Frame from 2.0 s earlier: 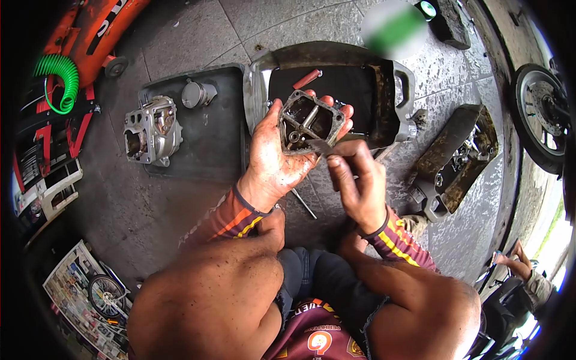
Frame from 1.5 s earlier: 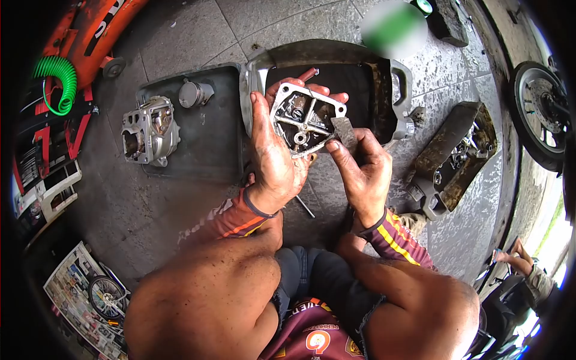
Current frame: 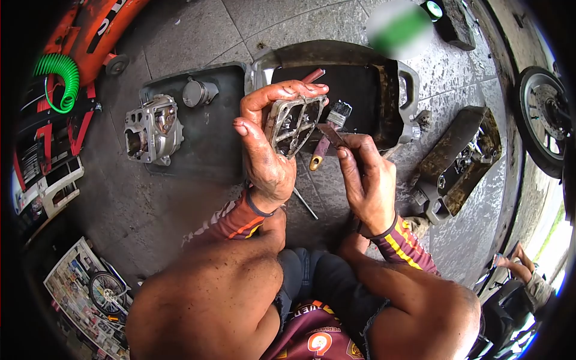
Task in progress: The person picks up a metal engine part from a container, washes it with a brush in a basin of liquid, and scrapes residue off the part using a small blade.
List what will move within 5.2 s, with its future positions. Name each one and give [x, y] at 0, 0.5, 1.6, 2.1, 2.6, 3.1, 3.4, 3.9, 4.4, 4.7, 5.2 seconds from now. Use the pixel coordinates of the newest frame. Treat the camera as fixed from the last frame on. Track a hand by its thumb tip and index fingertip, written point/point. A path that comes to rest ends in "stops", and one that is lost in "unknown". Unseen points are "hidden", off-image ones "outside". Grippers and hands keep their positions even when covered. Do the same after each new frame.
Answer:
small flat scraper blade: [331, 136] [311, 151] [322, 135] [311, 149] [313, 136] [320, 137] [313, 135] [314, 138] [315, 144] [301, 156] [317, 142]
left hand: [227, 133]/[288, 91] [234, 121]/[290, 87] [244, 119]/[297, 92] [251, 127]/[304, 98] [267, 98]/[311, 95] [268, 90]/[310, 96] [245, 94]/[296, 91] [236, 108]/[301, 99] [245, 112]/[305, 103] [244, 106]/[302, 99] [245, 105]/[304, 99]
right hand: [342, 150]/[343, 145] [328, 163]/[327, 153] [332, 156]/[331, 146] [335, 156]/[336, 146] [337, 150]/[330, 131] [337, 152]/[329, 134] [328, 163]/[320, 139] [331, 165]/[323, 143] [334, 167]/[323, 142] [329, 173]/[316, 151] [332, 167]/[322, 149]

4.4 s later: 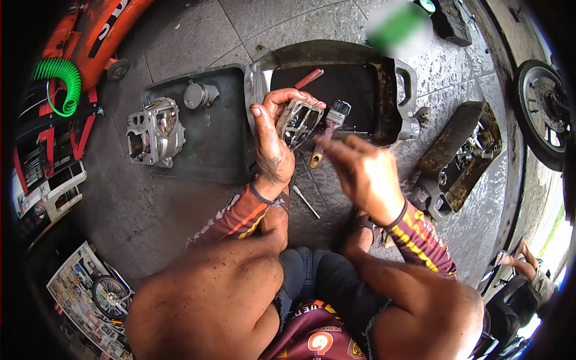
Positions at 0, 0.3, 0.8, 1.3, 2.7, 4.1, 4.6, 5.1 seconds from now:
ribbed metal engine cover: [299, 123] [298, 125] [300, 123] [302, 122] [310, 115] [302, 107] stops
small flat scraper blade: [314, 141] [301, 153] [316, 139] [317, 145] [357, 109] [332, 116] stops
left hand: [245, 110]/[303, 100] [243, 104]/[300, 97] [245, 103]/[302, 97] [242, 107]/[298, 99] [270, 96]/[322, 88] [269, 92]/[299, 81] [275, 91]/[302, 80] [281, 97]/[306, 82]
right hand: [333, 164]/[322, 139] [329, 170]/[316, 148] [332, 163]/[321, 146] [332, 163]/[324, 140] [364, 130]/[355, 103] [342, 141]/[332, 112] [343, 139]/[333, 113] [347, 134]/[346, 126]

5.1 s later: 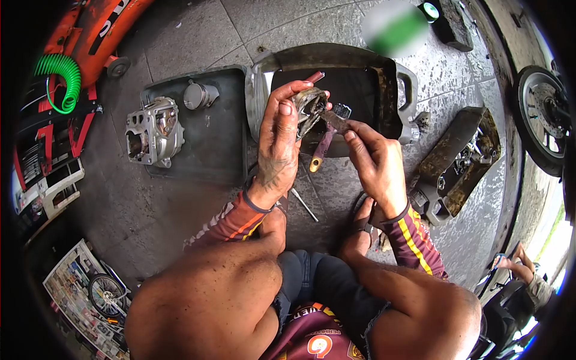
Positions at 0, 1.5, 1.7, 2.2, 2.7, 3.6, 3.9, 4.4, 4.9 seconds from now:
ribbed metal engine cover: [308, 111] [308, 118] [319, 125] [314, 120] [332, 124] [311, 116] [305, 119] [299, 114] [296, 116]
small flat scraper blade: [335, 121] [344, 130] [347, 134] [403, 117] [360, 118] [340, 117] [329, 127] [330, 119] [323, 131]
left hand: [283, 101]/[308, 86] [259, 104]/[306, 85] [275, 125]/[318, 94] [274, 105]/[314, 90] [313, 127]/[329, 101] [279, 94]/[312, 85] [276, 97]/[308, 90] [266, 95]/[302, 90] [266, 96]/[301, 94]
right hand: [347, 138]/[346, 130] [324, 139]/[330, 135] [325, 140]/[327, 140] [380, 115]/[377, 114] [345, 123]/[352, 119] [351, 128]/[355, 124] [341, 138]/[342, 132] [346, 138]/[339, 115] [336, 151]/[326, 124]

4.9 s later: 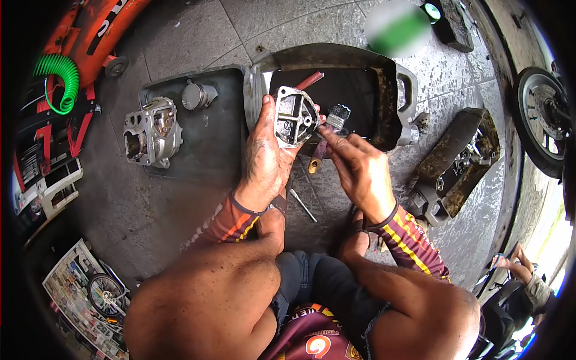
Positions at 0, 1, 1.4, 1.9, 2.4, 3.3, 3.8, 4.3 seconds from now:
ribbed metal engine cover: [294, 117] [293, 115] [297, 118] [297, 117] [302, 120] [300, 119] [305, 123] [298, 118]
small flat scraper blade: [321, 132] [323, 134] [321, 132] [326, 132] [331, 143] [333, 140] [335, 139] [337, 146]
right hand: [335, 152]/[325, 126] [337, 151]/[331, 125] [335, 151]/[327, 125] [334, 152]/[329, 121] [331, 156]/[337, 119] [332, 154]/[334, 122] [332, 152]/[340, 118] [335, 155]/[335, 132]

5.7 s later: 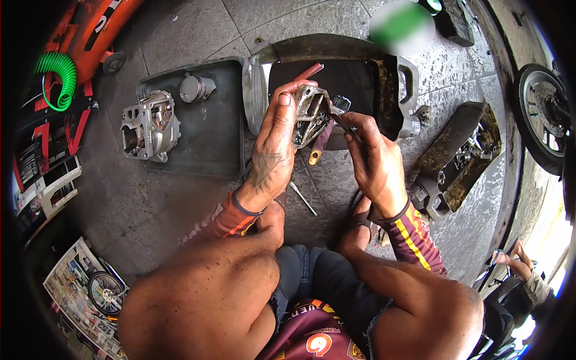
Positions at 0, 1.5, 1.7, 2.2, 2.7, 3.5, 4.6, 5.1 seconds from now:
ribbed metal engine cover: [310, 115] [312, 116] [312, 115] [302, 112] [299, 112] stops
small flat scraper blade: [344, 125] [334, 124] [341, 121] [329, 132] [326, 126] [330, 118] [326, 127] [329, 123]
left hand: [277, 93]/[311, 83] [288, 97]/[315, 89] [285, 92]/[312, 84] [267, 92]/[302, 82] [264, 93]/[300, 85] stops
right hand: [348, 136]/[347, 116] [343, 138]/[337, 126] [347, 135]/[344, 118] [338, 143]/[335, 127] [340, 146]/[331, 120] [343, 139]/[335, 111] [338, 148]/[328, 120] [340, 148]/[332, 118]

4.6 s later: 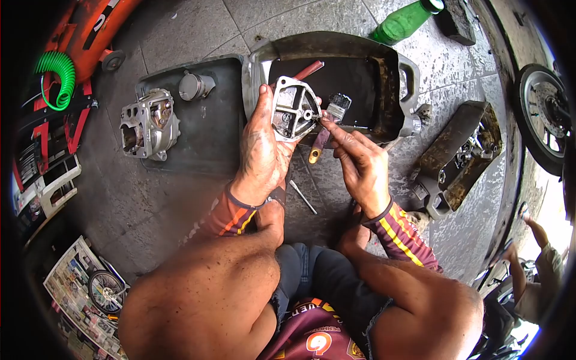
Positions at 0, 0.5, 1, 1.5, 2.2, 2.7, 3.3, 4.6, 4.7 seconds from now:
ribbed metal engine cover: [294, 110] [296, 109] [295, 109] [300, 109] [309, 121] [305, 116] stops
small flat scraper blade: [326, 125] [329, 122] [327, 128] [328, 123] [330, 140] stops
left hand: [260, 89]/[294, 85] [260, 88]/[296, 82] [259, 88]/[296, 82] [263, 88]/[299, 79] [287, 94]/[310, 87] [275, 88]/[306, 86] [277, 91]/[308, 91] [281, 89]/[312, 97] [278, 88]/[311, 97]
right hand: [338, 147]/[329, 119] [340, 146]/[332, 116] [339, 149]/[329, 121] [340, 144]/[332, 118] [343, 143]/[336, 132] [344, 142]/[336, 126] [341, 142]/[337, 133] [330, 141]/[343, 141] [336, 137]/[349, 140]

